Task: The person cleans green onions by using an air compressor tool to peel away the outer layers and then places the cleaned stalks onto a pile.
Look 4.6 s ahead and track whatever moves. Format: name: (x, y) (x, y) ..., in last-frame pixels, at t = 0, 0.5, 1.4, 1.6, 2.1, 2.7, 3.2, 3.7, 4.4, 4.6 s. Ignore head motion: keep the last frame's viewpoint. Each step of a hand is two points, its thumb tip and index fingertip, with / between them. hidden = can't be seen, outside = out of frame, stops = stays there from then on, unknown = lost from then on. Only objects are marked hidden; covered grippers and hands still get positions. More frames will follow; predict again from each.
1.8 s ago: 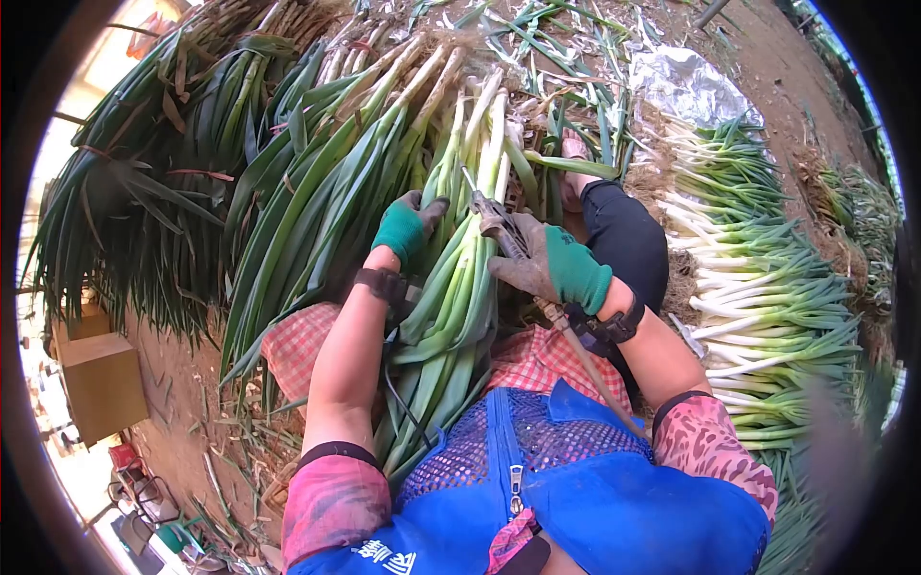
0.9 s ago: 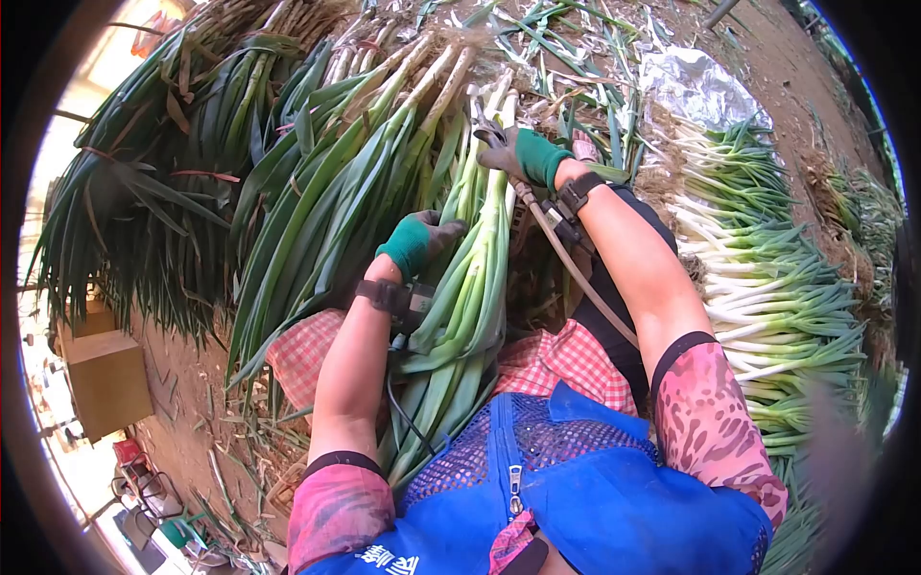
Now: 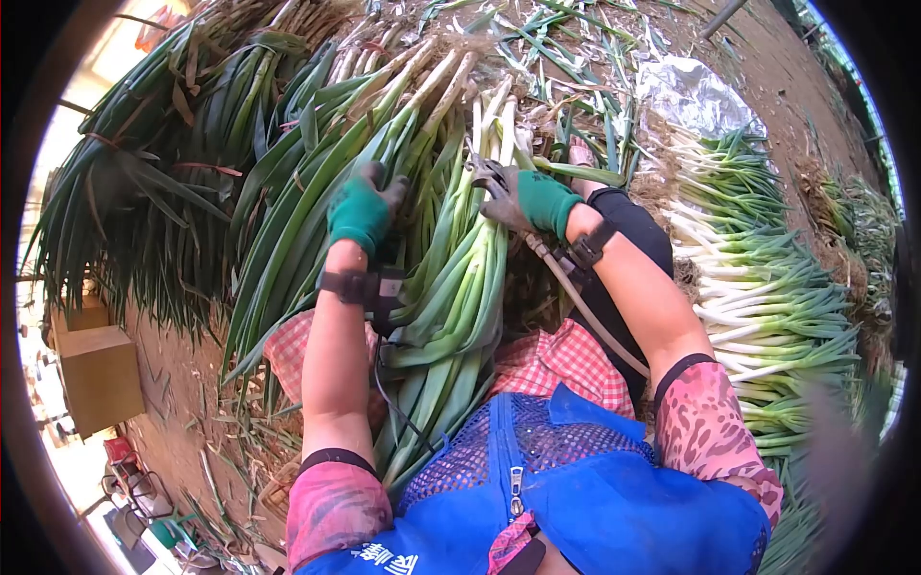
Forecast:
air blow gun with hose: (491, 180) (518, 226) (545, 245) (539, 259) (544, 258) (571, 288) (549, 239) (537, 209) (537, 160) (547, 227)
second bunch of green onions: (386, 155) (388, 175) (376, 181) (451, 219) (465, 216) (493, 233) (490, 232) (485, 225) stops
left hand: (406, 195)/(384, 183) (390, 202)/(377, 183) (364, 190)/(348, 184) (410, 165)/(377, 126) (450, 215)/(472, 212) (502, 211)/(487, 222) (503, 225)/(487, 225) (489, 211)/(471, 217) (481, 214)/(465, 222) (474, 230)/(471, 217)
right hand: (487, 207)/(509, 189) (507, 257)/(526, 227) (539, 277)/(544, 260) (534, 279)/(538, 267) (538, 282)/(546, 261) (571, 328)/(568, 294) (539, 260)/(547, 243) (529, 235)/(537, 224) (522, 178)/(530, 176) (541, 246)/(548, 255)

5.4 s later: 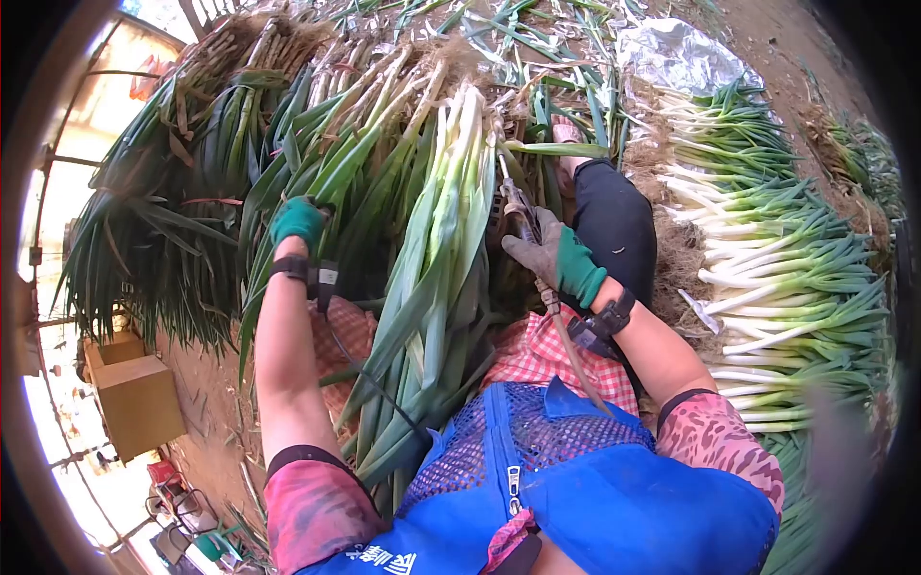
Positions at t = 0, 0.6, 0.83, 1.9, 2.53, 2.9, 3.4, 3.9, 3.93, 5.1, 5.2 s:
air blow gun with hose: (520, 216) (517, 217) (514, 217) (489, 211) (487, 261) (484, 207) (465, 141) (467, 141) (469, 148) (511, 211) (510, 210)
third bunch of green onions: (328, 187) (382, 214) (395, 214) (431, 211) (423, 220) (431, 219) (427, 224) stops
left hand: (330, 209)/(314, 203) (393, 204)/(373, 202) (394, 230)/(405, 214) (445, 206)/(422, 187) (442, 222)/(419, 219) (438, 228)/(418, 219) (437, 238)/(418, 226) (438, 239)/(421, 232) (439, 238)/(422, 233) (390, 206)/(372, 186) (385, 208)/(372, 189)
right hand: (508, 240)/(526, 213) (508, 241)/(524, 225) (505, 242)/(521, 228) (485, 242)/(499, 219) (491, 306)/(492, 269) (477, 240)/(488, 209) (448, 173)/(463, 161) (452, 160)/(470, 163) (453, 164)/(472, 171) (502, 233)/(518, 215) (502, 233)/(518, 215)

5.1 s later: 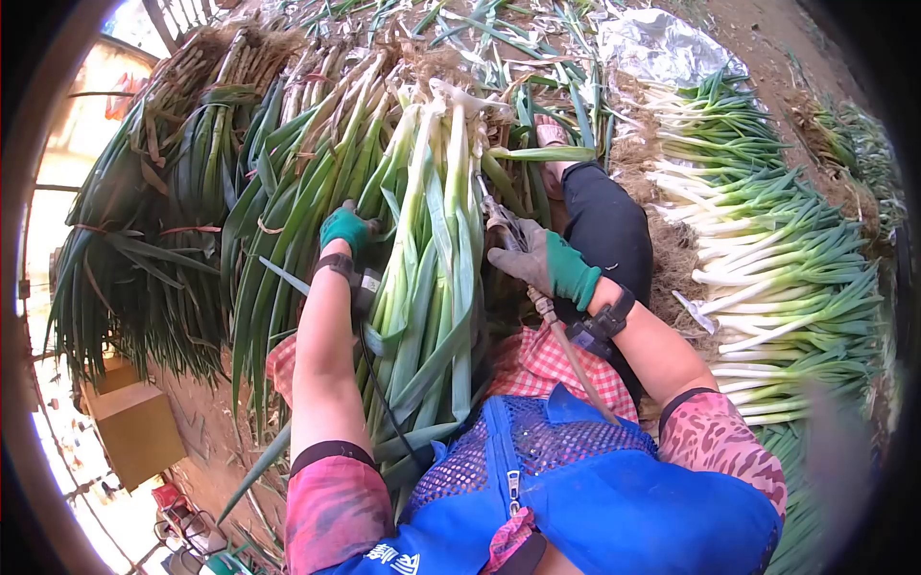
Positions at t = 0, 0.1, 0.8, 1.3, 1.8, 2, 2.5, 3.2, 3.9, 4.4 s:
air blow gun with hose: (502, 230) (501, 228) (521, 249) (513, 319) (525, 273) (521, 308) (505, 296) (494, 194) (481, 155) (518, 239)
fourth bunch of green onions: (355, 216) (355, 219) (310, 265) (357, 268) (391, 272) (413, 252) (412, 239) (409, 229) (410, 220) (278, 240)
left hand: (373, 225)/(354, 204) (369, 227)/(353, 207) (311, 279)/(302, 269) (338, 291)/(347, 282) (391, 288)/(393, 278) (410, 272)/(430, 263) (422, 224)/(404, 231) (403, 214)/(383, 199) (430, 221)/(403, 225) (253, 232)/(258, 214)
right hand: (495, 255)/(509, 232) (494, 255)/(509, 232) (508, 268)/(515, 253) (508, 360)/(499, 314) (520, 303)/(518, 277) (521, 343)/(522, 302) (503, 330)/(504, 292) (478, 211)/(490, 197) (452, 167)/(468, 164) (504, 254)/(518, 240)

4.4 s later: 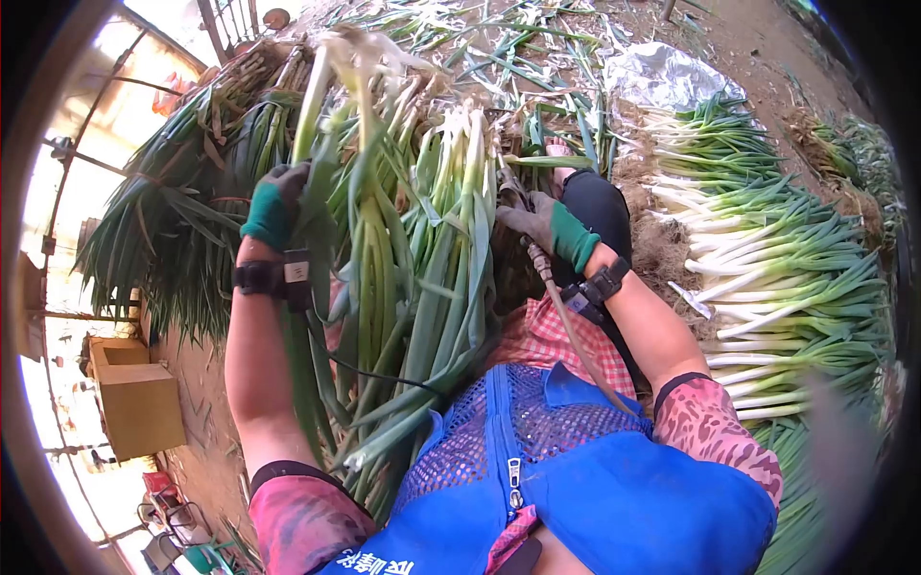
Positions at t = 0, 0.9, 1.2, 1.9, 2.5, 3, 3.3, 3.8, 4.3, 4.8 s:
air blow gun with hose: (514, 198) (459, 185) (414, 175) stops
fourth bunch of green onions: (328, 187) (292, 206) (303, 204) (337, 198) (331, 216) (316, 261) (358, 251) (343, 296) (386, 287) (380, 287)
peeled outer onion leaves: hidden hidden (367, 154) (417, 83) (460, 50) (548, 46) (596, 67) (683, 52) (452, 171) (533, 115)
left hand: (311, 176)/(316, 166) (290, 229)/(300, 209) (317, 209)/(324, 203) (353, 209)/(358, 205) (347, 233)/(360, 226) (330, 285)/(336, 288) (376, 268)/(375, 273) (363, 309)/(363, 301) (397, 298)/(388, 280) (397, 293)/(388, 276)
right hand: (504, 213)/(518, 212) (333, 182)/(322, 190) (373, 127)/(360, 139) (414, 54)/(405, 52) outside/(442, 15) outside (599, 6)/(590, 4) (722, 4)/(709, 3) (458, 157)/(452, 158) (527, 82)/(521, 82)

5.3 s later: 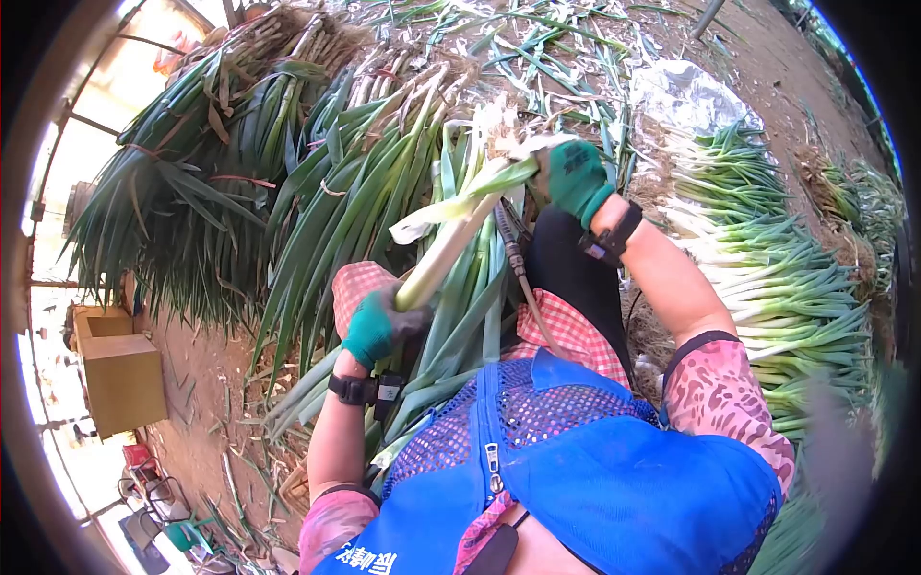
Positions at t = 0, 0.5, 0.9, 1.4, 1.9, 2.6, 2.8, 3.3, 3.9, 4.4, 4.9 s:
fourth bunch of green onions: (410, 298) (381, 286) (171, 210) (170, 230) (135, 279) (150, 271) (111, 260) (159, 242) (326, 86) (594, 198) (800, 317)
peeled outer onion leaves: (504, 180) (660, 267) (635, 232) hidden hidden hidden hidden hidden hidden hidden hidden
left hand: (429, 310)/(420, 292) (395, 295)/(390, 284) (175, 211)/(186, 194) unknown
right hand: (540, 158)/(544, 152) (679, 266)/(691, 270) (650, 202)/(649, 190) (266, 219)/(229, 192) (289, 312)/(277, 290) (354, 347)/(349, 314) (387, 273)/(393, 254) (264, 315)/(243, 272) (436, 253)/(393, 222) (605, 266)/(612, 252) (767, 296)/(758, 297)

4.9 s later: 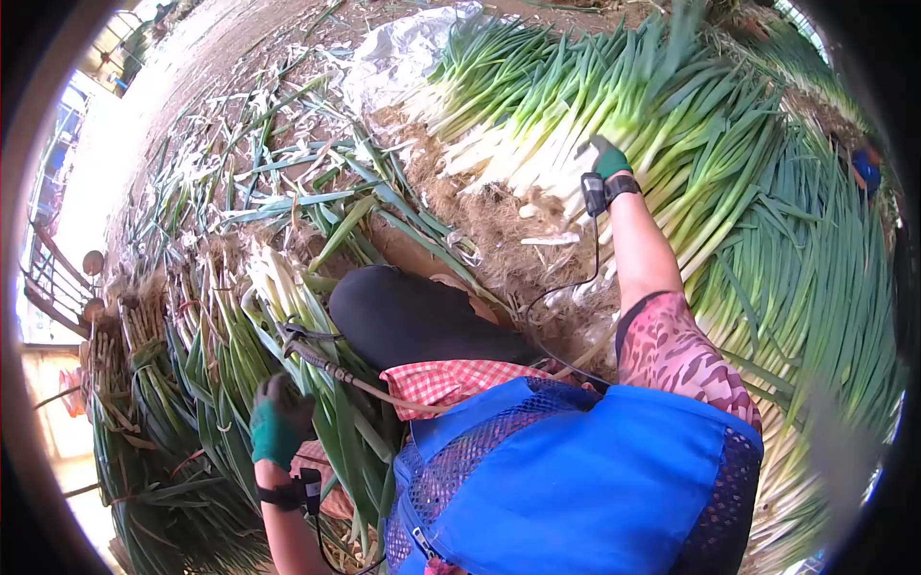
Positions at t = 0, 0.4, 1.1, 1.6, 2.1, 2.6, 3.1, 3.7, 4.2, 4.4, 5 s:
air blow gun with hose: (307, 349) (307, 349) (307, 349) (299, 363) (309, 291) hidden hidden hidden hidden hidden hidden
second bunch of green onions: (338, 388) (338, 388) (338, 388) (338, 388) (338, 388) (321, 367) (294, 360) (296, 382) (264, 361) (257, 349) (212, 382)
third bunch of green onions: (305, 388) (320, 392) (321, 396) (308, 416) (298, 413) (264, 438) (254, 409) (239, 400) (203, 440) (177, 461) (203, 416)
fourth bunch of green onions: (622, 126) (567, 137) stops
left hand: (305, 401)/(286, 376) (326, 392)/(327, 374) (315, 378)/(313, 374) (305, 415)/(305, 406) (305, 418)/(303, 412) (263, 440)/(262, 429) (255, 413)/(250, 393) (245, 397)/(246, 382) (206, 438)/(203, 422) (174, 451)/(173, 437) (200, 409)/(200, 391)
right hand: (586, 137)/(580, 147) (591, 153)/(582, 165) (362, 332)/(353, 305) (332, 411)/(328, 372) (320, 349)/(330, 330) (289, 351)/(303, 333) (281, 354)/(269, 350) (261, 414)/(259, 415) (227, 338)/(229, 338) (204, 318)/(209, 319) (184, 372)/(185, 371)

